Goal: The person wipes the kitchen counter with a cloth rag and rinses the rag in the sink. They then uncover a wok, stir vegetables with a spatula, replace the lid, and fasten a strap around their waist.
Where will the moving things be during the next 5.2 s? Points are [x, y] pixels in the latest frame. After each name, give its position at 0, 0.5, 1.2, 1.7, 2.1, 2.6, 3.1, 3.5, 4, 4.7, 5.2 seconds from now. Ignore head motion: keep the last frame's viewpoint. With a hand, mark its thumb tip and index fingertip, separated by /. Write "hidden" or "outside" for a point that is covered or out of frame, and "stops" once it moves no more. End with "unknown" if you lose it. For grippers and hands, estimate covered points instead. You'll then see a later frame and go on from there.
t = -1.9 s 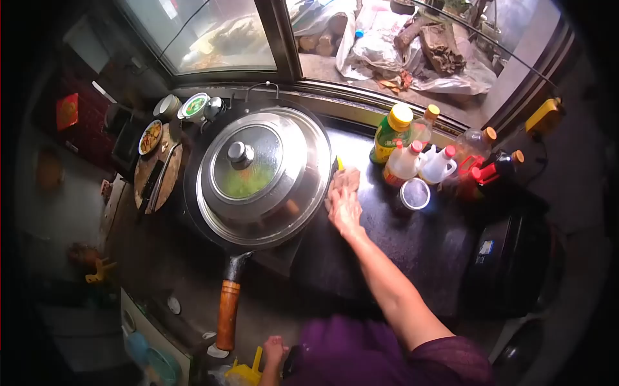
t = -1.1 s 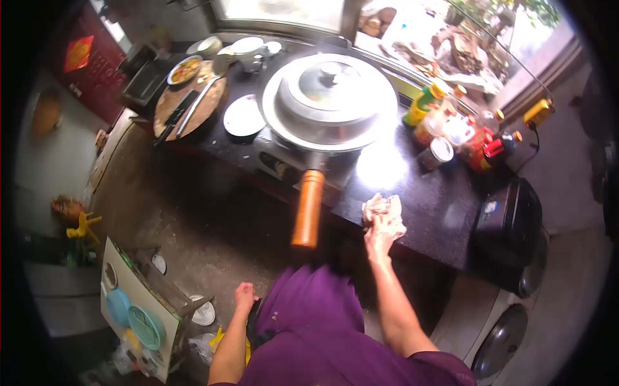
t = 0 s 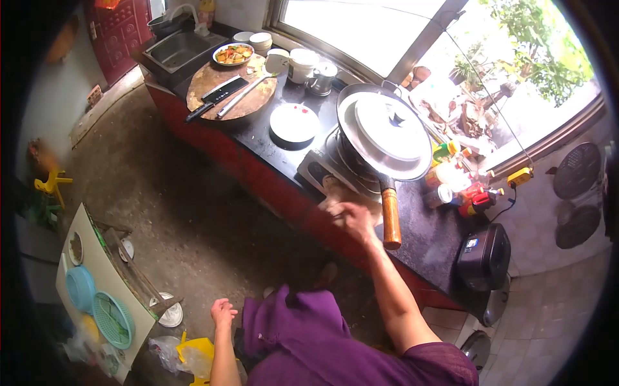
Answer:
beige cloth rag: [339, 206] [295, 244] [324, 169] [304, 191] [355, 219] [404, 248] [437, 171] [413, 139] [425, 152] [416, 188] [320, 268]
left hand: [226, 300]/[226, 298] [281, 236]/[304, 226] [338, 178]/[338, 165] [313, 200]/[314, 189] [356, 220]/[350, 212] [404, 237]/[401, 228] [397, 244]/[394, 237] [391, 246]/[386, 237] [390, 245]/[385, 238] [388, 256]/[384, 247] [284, 287]/[280, 278]
right hand: [346, 214]/[341, 204] [319, 233]/[314, 220] [363, 241]/[359, 233] [360, 256]/[356, 251] [361, 278]/[357, 272] [415, 244]/[406, 239] [436, 175]/[435, 171] [411, 136]/[410, 134] [425, 152]/[423, 146] [410, 203]/[411, 192] [331, 260]/[326, 251]

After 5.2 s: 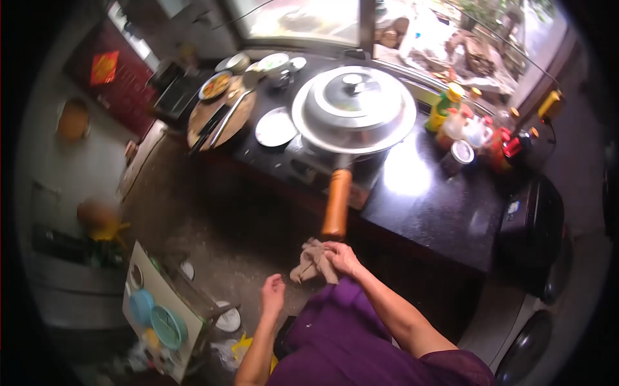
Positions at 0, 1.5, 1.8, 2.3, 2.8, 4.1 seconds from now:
beige cloth rag: [313, 262] [256, 147] [226, 135] [222, 145] [222, 154] [294, 118]
white plate with red flower pattern: [277, 127] [277, 127] [276, 123] [271, 108] [197, 114] [199, 117]
left hand: [282, 283]/[280, 275] [239, 131]/[251, 126] [223, 132]/[235, 130] [222, 141]/[230, 139] [224, 146]/[232, 145] [290, 125]/[297, 115]
right hand: [324, 254]/[319, 245] [271, 157]/[275, 158] [279, 139]/[282, 142] [277, 122]/[274, 125] [209, 110]/[210, 115] [276, 162]/[273, 165]

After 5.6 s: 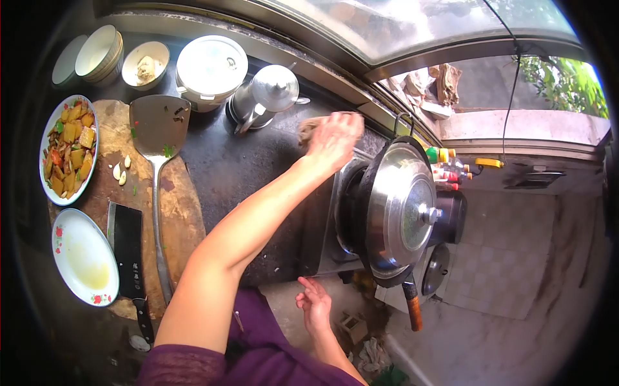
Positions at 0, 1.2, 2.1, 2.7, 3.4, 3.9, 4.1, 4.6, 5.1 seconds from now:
beige cloth rag: [318, 130] [330, 162] [325, 257] [354, 307] [329, 292] [377, 273] [380, 300] [412, 258] [394, 221]
left hand: [347, 138]/[353, 131] [333, 189]/[341, 178] [338, 288]/[339, 283] [350, 306]/[359, 303] [318, 303]/[327, 292] [373, 286]/[379, 277] [382, 294]/[383, 286] [392, 281]/[385, 274] [385, 272]/[370, 267]
right hand: [308, 291]/[307, 279] [308, 293]/[308, 279] [316, 322]/[314, 308] [338, 343]/[336, 334] [352, 330]/[350, 325] [398, 302]/[396, 298] [399, 296]/[396, 291] [418, 256]/[411, 246] [394, 225]/[395, 212]

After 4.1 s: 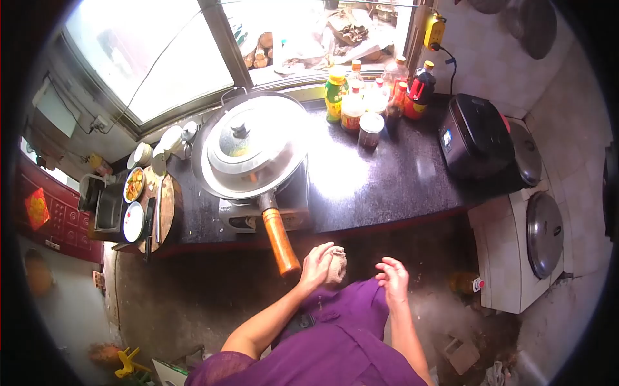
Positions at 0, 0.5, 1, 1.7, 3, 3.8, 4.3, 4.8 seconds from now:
beige cloth rag: [334, 265] [354, 193] [318, 163] [295, 108] [327, 221] [265, 349] [210, 259] [186, 238]
left hand: [330, 254]/[331, 243] [305, 222]/[298, 217] [300, 214]/[291, 216] [297, 217]/[291, 219] [296, 280]/[293, 274] [286, 384]/[285, 377] [271, 380]/[272, 375] [216, 352]/[220, 349]
right hand: [387, 265]/[385, 259] [358, 186]/[350, 179] [315, 166]/[315, 155] [292, 112]/[288, 113] [339, 229]/[327, 224] [263, 332]/[256, 329] [206, 246]/[208, 235] [196, 242]/[189, 235]

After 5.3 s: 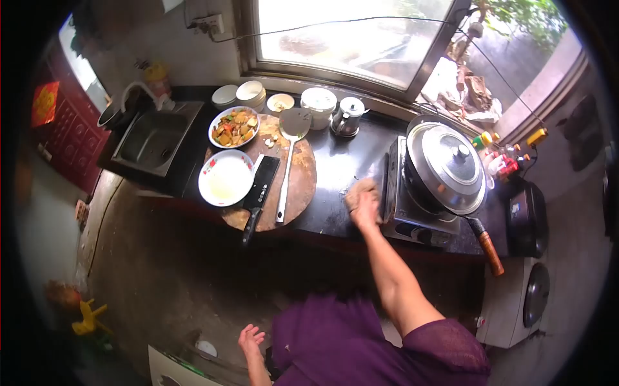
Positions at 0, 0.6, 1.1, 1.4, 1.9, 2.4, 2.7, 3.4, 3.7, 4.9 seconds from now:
beige cloth rag: [360, 196] [369, 166] [383, 120] [369, 140] [326, 148] [320, 152] [310, 220] [285, 246] [331, 218] [390, 132]
left hand: [249, 330]/[252, 325] [229, 300]/[233, 297] [235, 285]/[238, 284] [237, 292]/[239, 292] [232, 290]/[237, 290] [235, 299]/[238, 298] [233, 312]/[237, 311] [234, 325]/[237, 323] [234, 320]/[238, 318] unknown
right hand: [357, 208]/[358, 196] [361, 175]/[361, 165] [378, 130]/[381, 121] [363, 149]/[364, 138] [322, 155]/[316, 146] [320, 169]/[316, 158] [301, 237]/[299, 225] [297, 250]/[294, 241] [338, 222]/[340, 211] [384, 133]/[391, 130]

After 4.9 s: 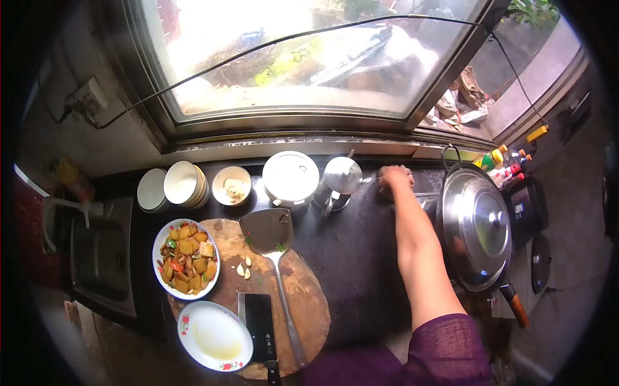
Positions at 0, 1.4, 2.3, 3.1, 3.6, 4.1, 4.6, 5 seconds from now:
beige cloth rag: [392, 181] [368, 219] [310, 238] [349, 359] [327, 365] [294, 360] outside [153, 329]
right hand: [385, 187]/[390, 176] [364, 229]/[371, 211] [308, 245]/[302, 229] [365, 347]/[358, 343] [332, 358]/[334, 347] [291, 358]/[288, 357] outside [157, 340]/[154, 327]

